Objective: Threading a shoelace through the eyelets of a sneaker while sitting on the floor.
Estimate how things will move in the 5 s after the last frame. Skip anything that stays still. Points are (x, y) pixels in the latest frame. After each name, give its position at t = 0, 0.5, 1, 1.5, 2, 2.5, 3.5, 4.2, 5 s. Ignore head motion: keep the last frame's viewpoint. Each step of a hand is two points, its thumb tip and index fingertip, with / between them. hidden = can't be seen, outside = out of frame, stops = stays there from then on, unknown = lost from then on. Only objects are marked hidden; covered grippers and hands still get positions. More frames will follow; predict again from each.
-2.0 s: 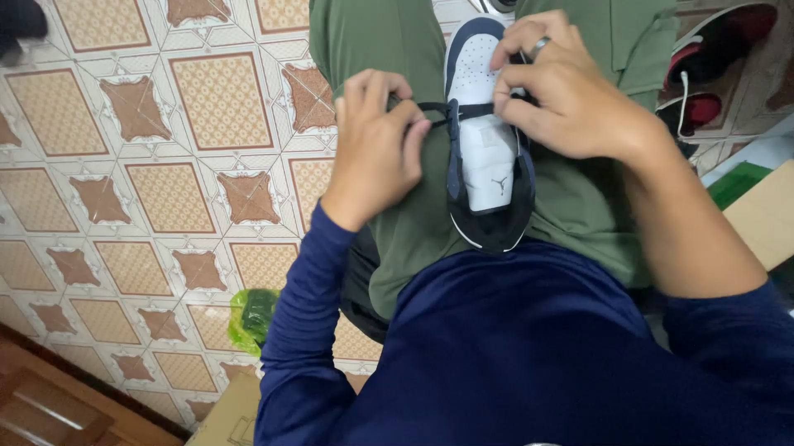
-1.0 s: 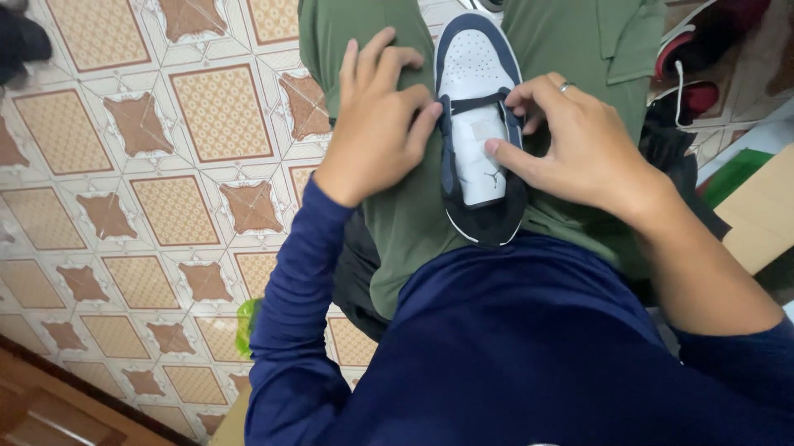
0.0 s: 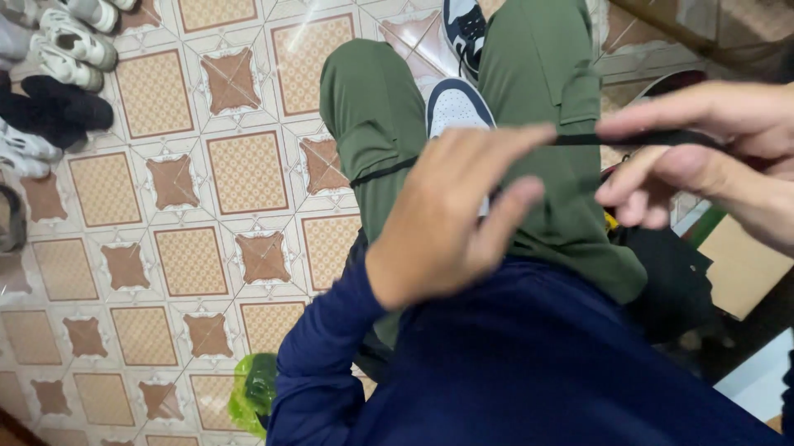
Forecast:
white and navy sneaker: (459, 118) (459, 118) (459, 118) (459, 118) (459, 118) (459, 118) (459, 118) (509, 141) (482, 163)
black shoelace: (571, 139) (611, 153) (435, 174) (408, 167) (414, 163) (412, 166) (481, 149) (483, 149) (464, 149)
left hand: (537, 188)/(547, 131) (548, 158)/(535, 188) (303, 191)/(300, 208) (299, 182)/(306, 199) (272, 152)/(276, 175) (366, 182)/(358, 137) (477, 155)/(483, 151) (482, 156)/(477, 158) (480, 159)/(478, 163)
right hand: (671, 151)/(615, 118) (743, 137)/(701, 132) (598, 170)/(585, 177) (533, 192)/(540, 145) (555, 166)/(557, 174) (482, 172)/(472, 174) (490, 144)/(490, 146) (501, 167)/(505, 151) (503, 158)/(499, 149)

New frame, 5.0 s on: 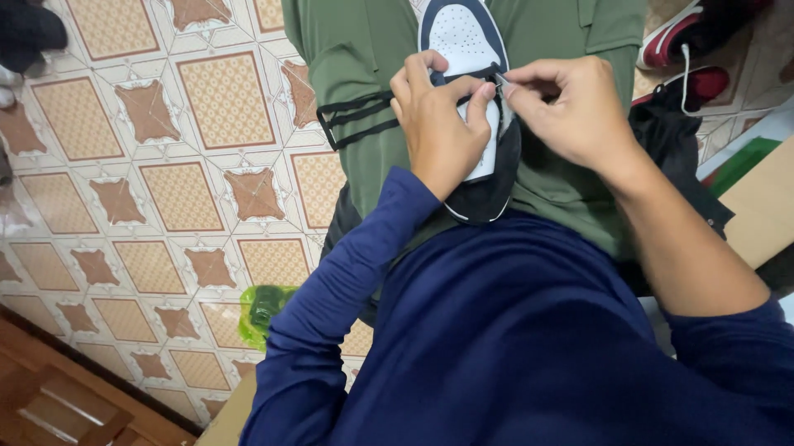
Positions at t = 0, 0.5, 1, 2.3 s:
black shoelace: (465, 77) (477, 77) (502, 86) (472, 89)
left hand: (485, 91)/(482, 96) (487, 87)/(477, 97) (439, 97)/(440, 115) (425, 97)/(425, 118)
right hand: (514, 90)/(511, 77) (517, 85)/(513, 83) (680, 43)/(668, 43) (527, 86)/(512, 80)

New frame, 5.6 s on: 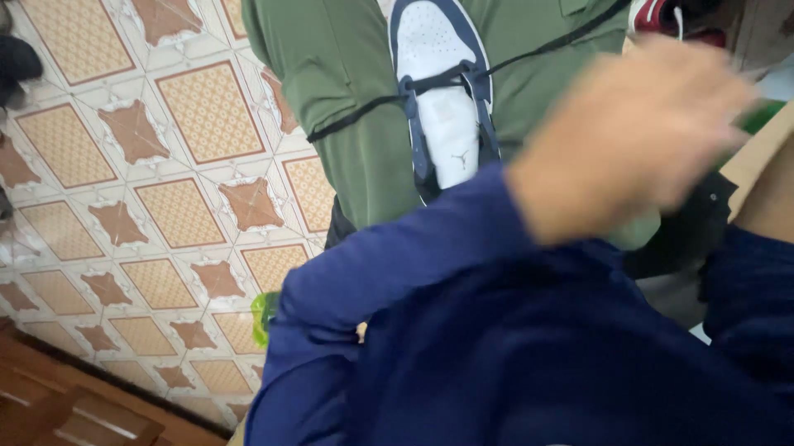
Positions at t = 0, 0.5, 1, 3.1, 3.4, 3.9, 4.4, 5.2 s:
white and navy sneaker: (444, 109) (444, 109) (444, 109) (453, 126) (457, 128) (466, 126) (462, 125) (457, 126)
black shoelace: (440, 82) (440, 82) (440, 82) (459, 78) (445, 78) (463, 78) (459, 83) (454, 80)
left hand: (716, 146)/(733, 131) outside outside (448, 101)/(447, 81) (441, 106)/(440, 94) (453, 94)/(449, 103) (448, 106)/(445, 109) (434, 108)/(434, 100)

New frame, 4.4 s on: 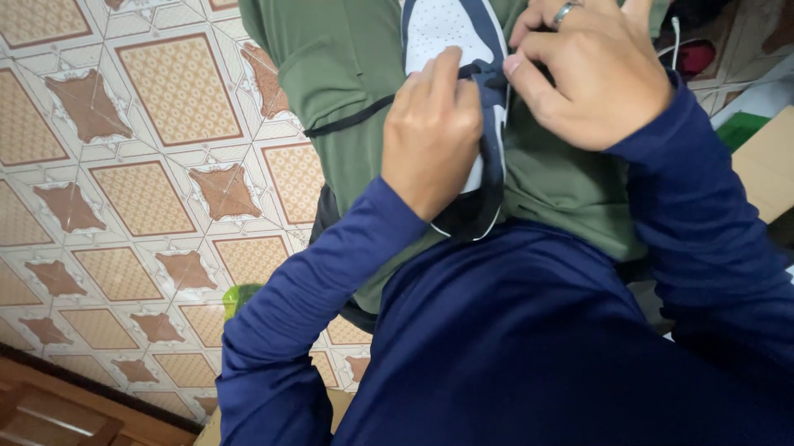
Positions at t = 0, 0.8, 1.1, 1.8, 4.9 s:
white and navy sneaker: (478, 118) (473, 119) (474, 120) (475, 121) (460, 100)
left hand: (463, 95)/(460, 98) (448, 96)/(449, 87) (452, 88)/(451, 89) (449, 91)/(453, 86) (424, 136)/(416, 91)
right hand: (519, 59)/(527, 67) (533, 72)/(508, 61) (529, 74)/(507, 64) (534, 71)/(506, 78) (651, 31)/(655, 26)

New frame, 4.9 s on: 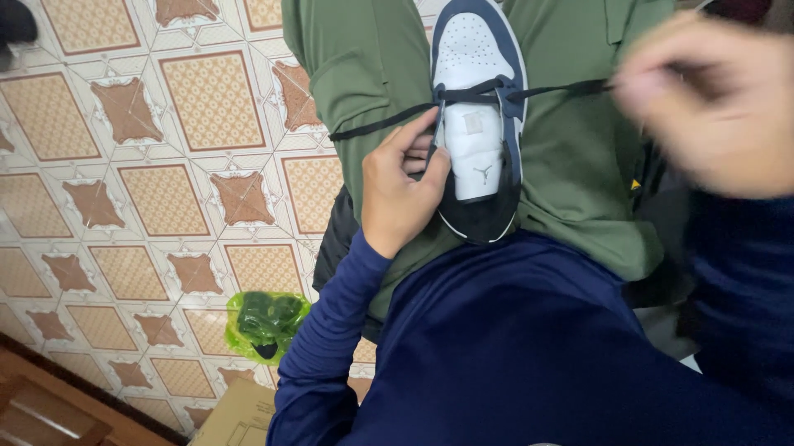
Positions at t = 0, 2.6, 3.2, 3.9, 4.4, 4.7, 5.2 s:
white and navy sneaker: (476, 124) (482, 116) (470, 112) (471, 113) (471, 115) (476, 113) (476, 108)
black shoelace: (484, 92) (529, 71) (452, 79) (450, 81) (449, 82) (447, 76) (463, 81)
left hand: (441, 154)/(436, 115) (429, 71)/(425, 61) (444, 130)/(429, 99) (429, 130)/(431, 98) (430, 132)/(432, 98) (429, 113)/(437, 93) (395, 104)/(402, 96)
right hand: (646, 77)/(649, 72) outside (470, 101)/(477, 99) (462, 94)/(469, 94) (464, 93)/(472, 93) (457, 90)/(465, 86) (502, 81)/(508, 88)

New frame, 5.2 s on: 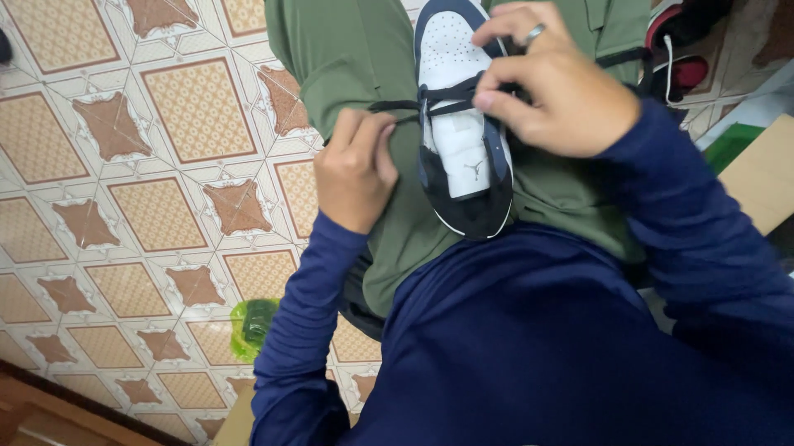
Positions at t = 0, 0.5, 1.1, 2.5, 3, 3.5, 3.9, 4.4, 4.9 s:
white and navy sneaker: (462, 121) (455, 123) (455, 123) (447, 131) (446, 130) (445, 131) (450, 131) (459, 127) (461, 134)
black shoelace: (447, 99) (420, 102) (400, 110) (361, 122) (360, 123) (364, 122) (387, 119) (440, 97) (428, 111)
left hand: (380, 126)/(387, 119) (243, 174)/(250, 165) (215, 173)/(222, 167) (97, 193)/(105, 193) (81, 215)/(85, 216) (81, 224)/(81, 223) (170, 201)/(161, 180) (409, 98)/(392, 88) (390, 141)/(383, 149)
right hand: (485, 98)/(491, 103) (542, 60)/(544, 68) (494, 71)/(499, 85) (427, 102)/(440, 107) (437, 96)/(446, 110) (433, 104)/(443, 101) (475, 111)/(479, 81) (491, 156)/(491, 74) (499, 151)/(491, 92)

